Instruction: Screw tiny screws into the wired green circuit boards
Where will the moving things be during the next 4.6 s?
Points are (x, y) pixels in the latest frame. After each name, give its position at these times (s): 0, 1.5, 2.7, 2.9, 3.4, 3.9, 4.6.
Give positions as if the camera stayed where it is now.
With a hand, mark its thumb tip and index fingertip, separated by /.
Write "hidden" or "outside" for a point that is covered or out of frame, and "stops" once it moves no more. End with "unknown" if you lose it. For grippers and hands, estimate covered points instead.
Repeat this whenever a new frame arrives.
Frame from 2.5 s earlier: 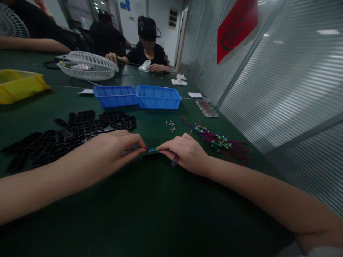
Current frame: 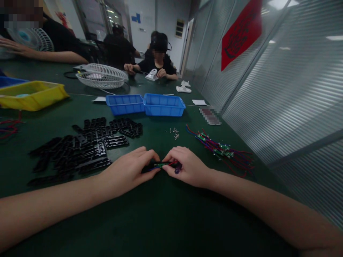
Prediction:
green circuit board with red and blue wires: (159, 166) hidden (163, 157) stops
small screwdriver with translucent purple handle: (178, 168) (194, 164) (188, 167) (187, 166) (181, 179) (182, 181) (183, 185)
black plastic mounting strip: (156, 165) (158, 155) hidden hidden hidden (160, 157) hidden
left hand: (157, 170)/(158, 163) (160, 159)/(163, 159) (171, 132)/(170, 132) (174, 133)/(173, 133) (165, 138)/(165, 136) (161, 146)/(162, 150) (161, 153)/(163, 147)
right hand: (165, 170)/(167, 165) (174, 173)/(164, 159) (170, 175)/(163, 159) (171, 174)/(162, 158) (171, 174)/(161, 158) (176, 173)/(165, 162) (172, 176)/(163, 166)

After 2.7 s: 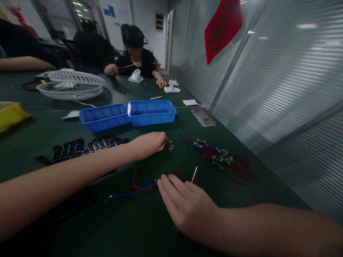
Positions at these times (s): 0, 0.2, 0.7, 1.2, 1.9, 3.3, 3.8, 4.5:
small screwdriver with translucent purple handle: (189, 189) (188, 189) (182, 205) (183, 208) (185, 215) (185, 216) (186, 217) (183, 189)
left hand: (164, 144)/(163, 144) (168, 145)/(166, 144) (157, 158)/(158, 154) (153, 171)/(155, 173) (154, 177)/(156, 169) (162, 189)/(165, 186) (157, 180)/(159, 169) (159, 185)/(166, 184)
right hand: (169, 204)/(158, 184) (169, 202)/(157, 184) (170, 200)/(156, 183) (175, 199)/(161, 186) (172, 204)/(160, 192) (173, 203)/(164, 193) (174, 206)/(163, 193) (173, 184)/(167, 177)

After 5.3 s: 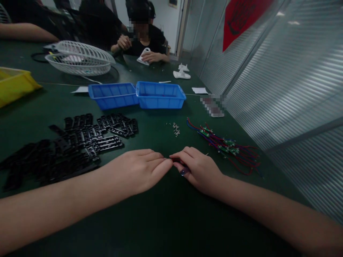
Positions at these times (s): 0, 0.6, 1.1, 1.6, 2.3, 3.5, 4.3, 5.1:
green circuit board with red and blue wires: hidden (170, 161) (172, 157) (172, 157) (172, 157) (171, 150) stops
small screwdriver with translucent purple handle: (186, 171) (188, 164) (193, 129) (193, 134) (193, 136) (174, 132) (179, 136) (179, 123)
black plastic mounting strip: hidden (171, 164) (171, 160) (171, 160) (172, 160) (172, 152) stops
left hand: (164, 169)/(167, 169) (164, 164)/(163, 161) (169, 161)/(168, 158) (168, 161)/(167, 158) (169, 161)/(168, 157) (166, 155)/(165, 151) stops
right hand: (177, 166)/(172, 159) (180, 164)/(175, 149) (197, 105)/(200, 137) (196, 117)/(199, 141) (196, 122)/(200, 143) (181, 134)/(174, 125) (184, 132)/(191, 132) (189, 118)/(185, 112)

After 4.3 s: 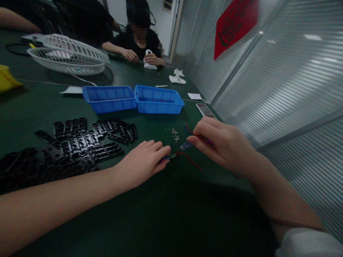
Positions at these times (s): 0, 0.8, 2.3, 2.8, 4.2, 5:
small screwdriver with translucent purple handle: (186, 146) (184, 132) (183, 134) (187, 142) (188, 136) (186, 135)
right hand: (192, 142)/(196, 141) (194, 128)/(190, 122) (192, 128)/(183, 118) (190, 133)/(200, 139) (194, 125)/(198, 129) (194, 129)/(191, 126)

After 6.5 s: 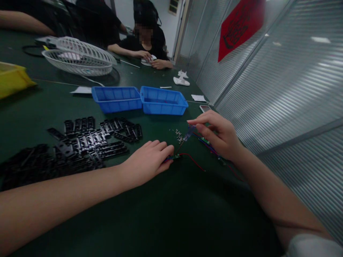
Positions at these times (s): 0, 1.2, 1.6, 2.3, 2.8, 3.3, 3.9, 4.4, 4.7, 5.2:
small screwdriver with translucent purple handle: (189, 133) (188, 141) (188, 136) (193, 143) (188, 135) (190, 139) (195, 143) (190, 135) (191, 135) (196, 143)
left hand: (172, 161)/(170, 157) (172, 161)/(170, 157) (172, 161)/(170, 156) (173, 161)/(174, 155) (172, 160)/(173, 156) (173, 160)/(174, 156) (180, 161)/(178, 156) (173, 168)/(172, 158) (170, 163)/(171, 159) (171, 163)/(172, 158)
right hand: (199, 128)/(190, 123) (193, 136)/(197, 130) (196, 131)/(195, 126) (199, 136)/(194, 134) (198, 132)/(185, 119) (199, 138)/(192, 131) (201, 137)/(186, 134) (201, 134)/(189, 124) (205, 129)/(194, 124) (197, 130)/(204, 140)

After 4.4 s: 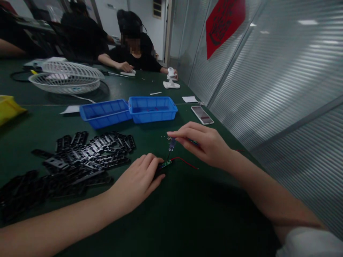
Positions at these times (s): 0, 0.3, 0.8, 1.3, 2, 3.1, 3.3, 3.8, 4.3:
small screwdriver with translucent purple handle: (171, 146) (173, 145) (181, 151) (174, 144) (175, 144) (172, 145) (176, 148) (176, 152) (169, 147)
right hand: (182, 143)/(170, 135) (185, 138)/(175, 134) (180, 138)/(190, 146) (180, 139)/(174, 132) (182, 137)/(181, 134) (181, 140)/(175, 135) (179, 142)/(186, 142) (181, 143)/(168, 144) (182, 144)/(170, 136)

